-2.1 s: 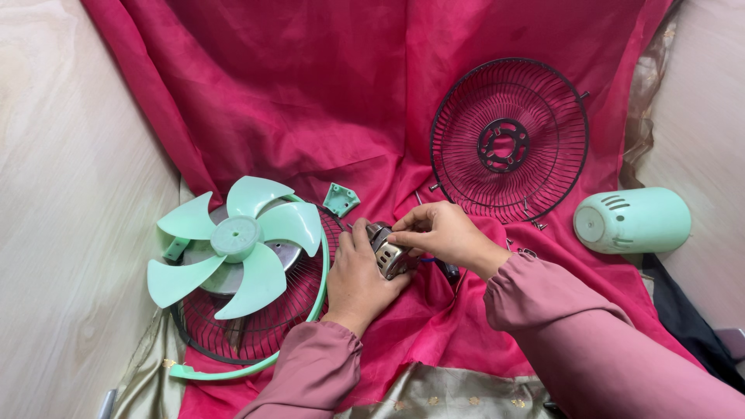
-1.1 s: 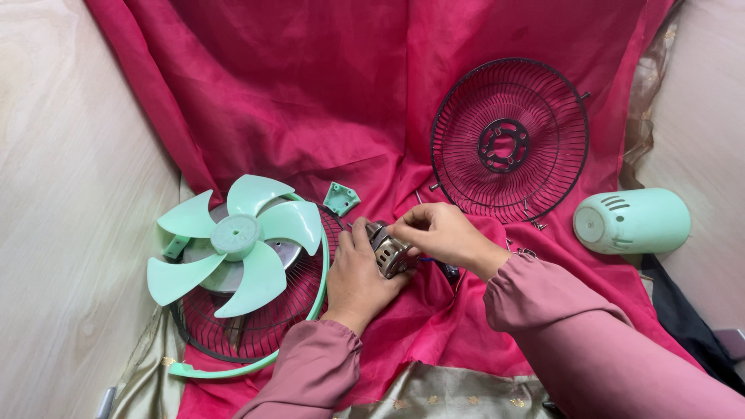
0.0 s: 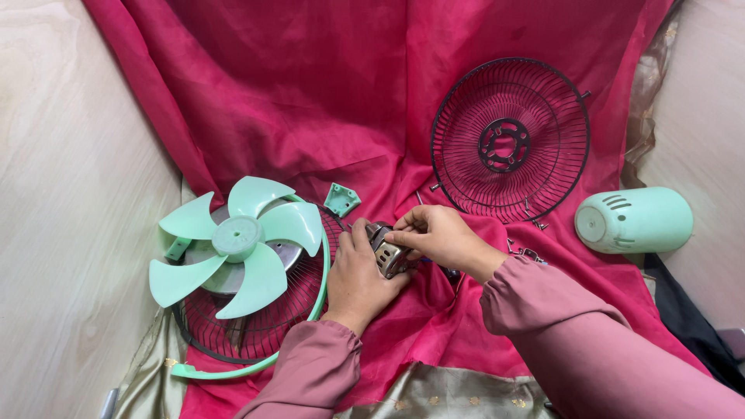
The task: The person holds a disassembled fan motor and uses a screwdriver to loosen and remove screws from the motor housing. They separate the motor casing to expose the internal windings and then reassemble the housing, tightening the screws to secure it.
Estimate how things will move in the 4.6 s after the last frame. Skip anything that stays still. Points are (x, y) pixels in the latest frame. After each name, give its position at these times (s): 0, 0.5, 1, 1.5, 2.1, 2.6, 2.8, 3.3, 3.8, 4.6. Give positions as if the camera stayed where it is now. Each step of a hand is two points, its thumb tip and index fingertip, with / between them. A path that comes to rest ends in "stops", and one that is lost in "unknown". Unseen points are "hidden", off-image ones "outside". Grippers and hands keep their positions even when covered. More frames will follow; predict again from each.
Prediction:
left hand: (409, 277)/(362, 222) (409, 277)/(361, 223) (409, 276)/(361, 222) (407, 274)/(359, 220) (405, 271)/(359, 219) (401, 270)/(373, 222) stops
right hand: (389, 234)/(395, 234) (390, 230)/(394, 235) (402, 218)/(397, 229) (406, 242)/(394, 233) (399, 248)/(393, 222) (384, 257)/(390, 232) (384, 256)/(386, 231) (394, 237)/(398, 230) stops

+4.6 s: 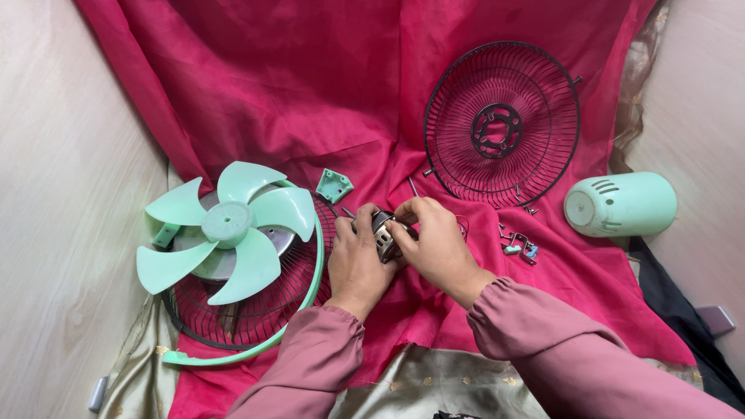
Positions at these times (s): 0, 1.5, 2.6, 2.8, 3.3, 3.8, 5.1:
left hand: (404, 262)/(370, 209) (404, 263)/(372, 207) (408, 265)/(374, 207) (409, 265)/(375, 208) (403, 265)/(376, 206) (397, 245)/(378, 212) (395, 234)/(381, 206)

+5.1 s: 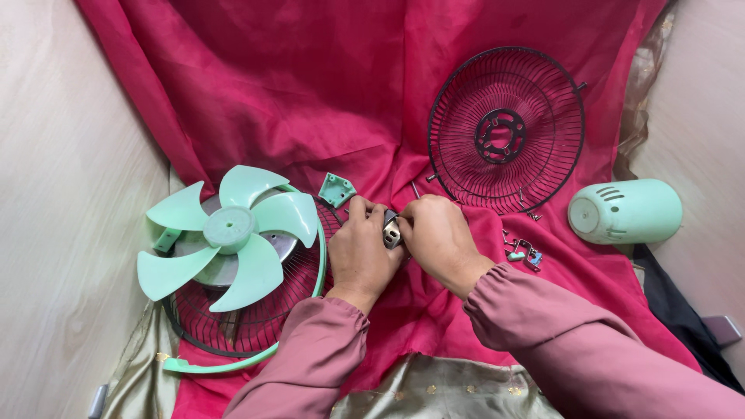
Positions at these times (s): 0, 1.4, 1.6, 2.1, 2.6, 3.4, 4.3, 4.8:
metal fan motor with wires: (390, 230) (389, 229) (392, 226) (390, 227) (392, 227) (389, 227) (400, 249) (401, 250)
left hand: (400, 240)/(386, 212) (392, 230)/(381, 214) (386, 235)/(381, 212) (386, 236)/(380, 214) (390, 237)/(380, 208) (410, 243)/(363, 194) (403, 276)/(391, 221) (403, 265)/(397, 222)
right hand: (401, 220)/(408, 220) (398, 231)/(395, 223) (392, 235)/(402, 198) (391, 240)/(391, 223) (395, 238)/(402, 208) (417, 225)/(422, 210) (401, 229)/(402, 222) (407, 223)/(410, 230)

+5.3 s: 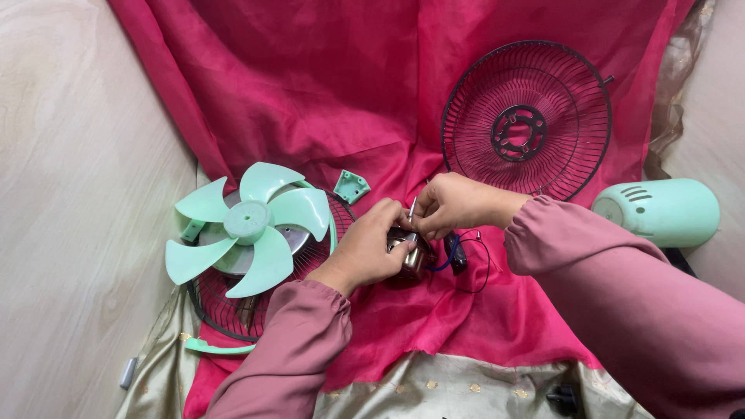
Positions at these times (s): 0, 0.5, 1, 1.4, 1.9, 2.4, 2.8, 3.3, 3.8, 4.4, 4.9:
metal fan motor with wires: (407, 250) (404, 249) (405, 238) (395, 236) (391, 242) (408, 202) (424, 189) (416, 183) (412, 188) (410, 197) (409, 197)
long motor housing screw: hidden hidden (491, 178) (487, 219) hidden hidden hidden hidden hidden hidden hidden
left hand: (413, 245)/(405, 225) (417, 251)/(402, 226) (423, 250)/(392, 207) (427, 243)/(365, 219) (412, 262)/(361, 223) (439, 228)/(367, 179) (451, 226)/(395, 154) (437, 222)/(394, 148) (429, 229)/(394, 158) (425, 220)/(393, 165) (422, 227)/(397, 165)
right hand: (417, 228)/(420, 231) (412, 222)/(415, 227) (504, 164)/(502, 165) (505, 207)/(510, 204) (461, 224)/(460, 217) (467, 187)/(447, 213) (454, 203)/(441, 178) (444, 204)/(432, 174) (463, 198)/(436, 171) (443, 170)/(402, 184) (444, 173)/(404, 186)

